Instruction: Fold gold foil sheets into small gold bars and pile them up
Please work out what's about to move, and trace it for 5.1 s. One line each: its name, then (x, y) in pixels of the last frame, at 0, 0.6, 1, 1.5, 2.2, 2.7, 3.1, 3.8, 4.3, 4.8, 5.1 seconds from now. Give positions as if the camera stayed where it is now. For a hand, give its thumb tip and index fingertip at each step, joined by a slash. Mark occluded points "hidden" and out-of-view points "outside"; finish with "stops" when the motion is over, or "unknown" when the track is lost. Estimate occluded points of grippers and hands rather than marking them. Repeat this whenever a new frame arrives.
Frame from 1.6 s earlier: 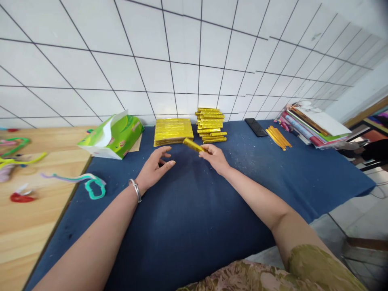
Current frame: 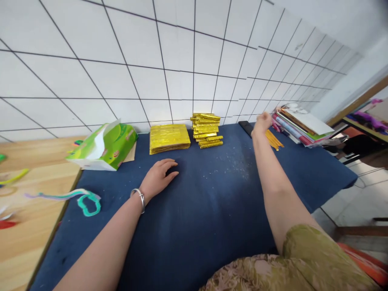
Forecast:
gold foil sheet with brown paper back: (169, 135) (169, 135) (170, 135) (170, 137) (176, 121) (170, 151) (174, 163) (171, 168) (174, 166) (173, 169) (174, 173)
left hand: (178, 172)/(179, 165) (178, 172)/(180, 167) (179, 172)/(180, 168) (178, 172)/(179, 168) (162, 160)/(147, 144) (160, 157)/(156, 154) (162, 160)/(158, 156) (159, 173)/(153, 149) (168, 187)/(174, 168) (163, 195)/(172, 172) (124, 157)/(107, 143)

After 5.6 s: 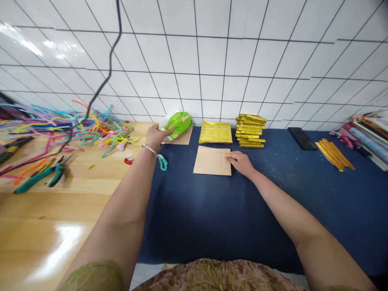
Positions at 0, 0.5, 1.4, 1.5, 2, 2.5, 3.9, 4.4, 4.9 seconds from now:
gold foil sheet with brown paper back: (213, 161) (213, 161) (213, 161) (213, 161) (213, 161) (213, 161) (208, 148) (170, 154) (205, 169)
stack of gold foil sheets: (216, 133) (216, 133) (216, 133) (216, 133) (216, 133) (216, 133) (232, 111) (265, 114) (308, 118)
green tissue pack: (171, 121) (167, 111) (178, 131) stops
right hand: (232, 158)/(225, 157) (230, 159)/(224, 159) (231, 159)/(223, 159) (230, 159)/(223, 159) (229, 160)/(223, 159) (219, 147)/(213, 145) (239, 118)/(241, 114) unknown

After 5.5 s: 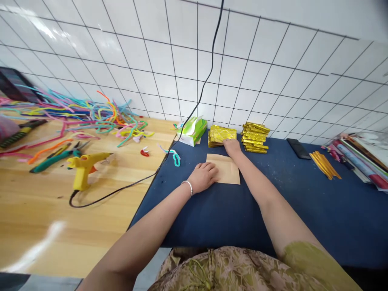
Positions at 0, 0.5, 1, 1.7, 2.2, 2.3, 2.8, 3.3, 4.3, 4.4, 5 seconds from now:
gold foil sheet with brown paper back: (223, 169) (224, 169) (224, 169) (229, 163) (230, 160) (230, 162) (225, 169) stops
left hand: (218, 179)/(219, 171) (218, 179)/(220, 171) (217, 179)/(220, 171) (223, 173)/(225, 165) (220, 169)/(222, 166) (219, 167)/(219, 166) (214, 166)/(207, 169) (214, 166)/(208, 165) (234, 187)/(235, 171) stops
right hand: (226, 143)/(226, 143) (228, 141)/(225, 138) (234, 151)/(231, 144) (246, 176)/(237, 163) (242, 170)/(237, 168) (241, 171)/(237, 171) (237, 173)/(236, 174) (238, 170)/(239, 171) (239, 168)/(239, 168) stops

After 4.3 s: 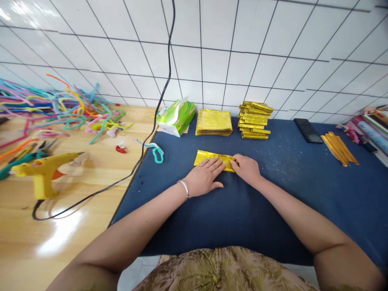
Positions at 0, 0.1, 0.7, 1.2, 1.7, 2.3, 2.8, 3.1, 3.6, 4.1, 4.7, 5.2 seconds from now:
left hand: (224, 186)/(227, 166) (224, 187)/(226, 166) (224, 187)/(227, 168) (225, 186)/(228, 167) (222, 190)/(225, 165) (209, 188)/(218, 168) (213, 183)/(216, 170) (217, 185)/(217, 170) (216, 184)/(209, 175) (214, 182)/(206, 177) (213, 180)/(205, 177) (211, 179)/(204, 177)
right hand: (233, 161)/(234, 161) (233, 161)/(234, 161) (235, 160)/(235, 159) (237, 158)/(235, 157) (221, 187)/(222, 163) (221, 189)/(219, 168) (221, 187)/(218, 168) (219, 187)/(217, 169) (221, 186)/(219, 170) (224, 189)/(225, 170) (224, 192)/(228, 170) (227, 189)/(231, 172)

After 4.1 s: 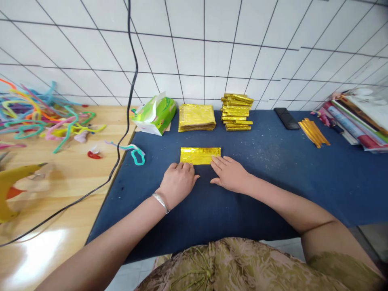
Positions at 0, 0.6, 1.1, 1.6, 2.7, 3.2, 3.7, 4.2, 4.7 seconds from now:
left hand: (200, 175)/(192, 172) (198, 174)/(191, 172) (196, 173)/(190, 172) (194, 165)/(190, 168) (191, 165)/(191, 165) (191, 164)/(190, 164) (193, 160)/(194, 153) (198, 170)/(197, 152) (200, 170)/(198, 152)
right hand: (211, 181)/(211, 163) (212, 184)/(214, 163) (214, 181)/(217, 164) (217, 146)/(216, 144) (187, 122)/(188, 119) (201, 162)/(196, 158) (204, 162)/(199, 154) (203, 166)/(201, 152) (202, 169)/(201, 152)

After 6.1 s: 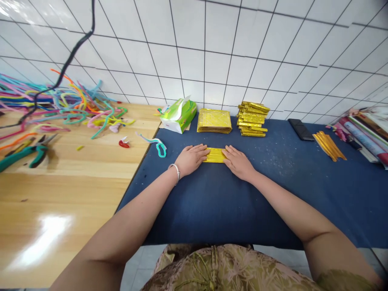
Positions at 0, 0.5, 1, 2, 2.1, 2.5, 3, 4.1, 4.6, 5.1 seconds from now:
left hand: (205, 157)/(211, 151) (205, 159)/(206, 146) (204, 159)/(204, 146) (204, 160)/(204, 147) (204, 160)/(203, 147) (204, 160)/(202, 148) (203, 160)/(201, 147) (197, 164)/(200, 163) (198, 155)/(198, 159) (199, 157)/(193, 160)
right hand: (224, 162)/(223, 151) (227, 162)/(226, 148) (231, 162)/(230, 145) (230, 163)/(230, 146) (230, 163)/(230, 145) (231, 162)/(231, 144) (233, 158)/(231, 148) (229, 166)/(227, 163) (227, 159)/(228, 163) (227, 160)/(231, 164)

